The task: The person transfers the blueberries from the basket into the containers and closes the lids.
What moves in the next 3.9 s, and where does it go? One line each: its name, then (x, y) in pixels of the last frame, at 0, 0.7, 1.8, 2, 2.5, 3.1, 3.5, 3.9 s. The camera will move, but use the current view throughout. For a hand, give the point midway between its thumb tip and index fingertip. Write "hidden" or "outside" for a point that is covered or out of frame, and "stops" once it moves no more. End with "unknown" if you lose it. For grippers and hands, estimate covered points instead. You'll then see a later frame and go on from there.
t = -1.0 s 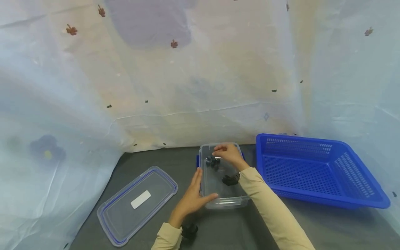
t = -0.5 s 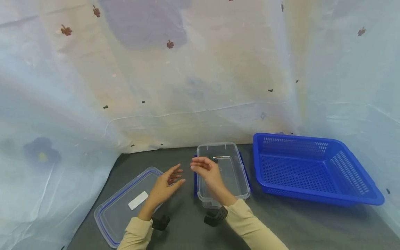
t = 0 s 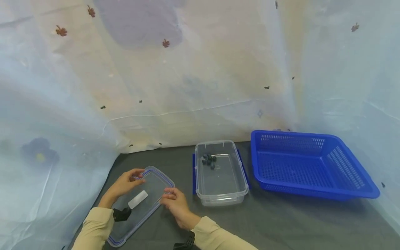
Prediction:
clear plastic lid with blue seal: (136, 204) (135, 204) (148, 190) (150, 186) (165, 174) (196, 154) (207, 148) (213, 134)
left hand: (141, 177) (123, 186) (124, 190) (125, 188) (139, 175) (168, 153) (179, 148) (185, 139)
right hand: (158, 197) (151, 208) (167, 187) (170, 179) (185, 164) (218, 145) (227, 140) (234, 129)

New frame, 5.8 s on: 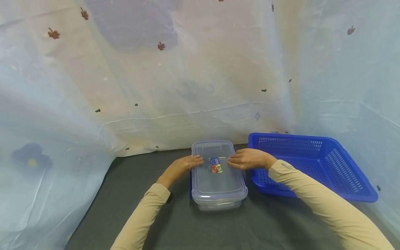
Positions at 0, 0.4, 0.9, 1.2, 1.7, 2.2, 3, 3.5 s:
clear plastic lid with blue seal: (217, 170) (217, 171) (217, 171) (217, 171) (216, 171) (210, 171) stops
clear plastic container with blue latches: (217, 178) (217, 178) (217, 178) (217, 178) (216, 178) (210, 178) stops
left hand: (195, 165) (195, 168) (189, 161) (190, 161) (190, 171) (184, 172) stops
right hand: (229, 163) (229, 164) (233, 155) (229, 152) (229, 165) (229, 166) (225, 166) (225, 165)

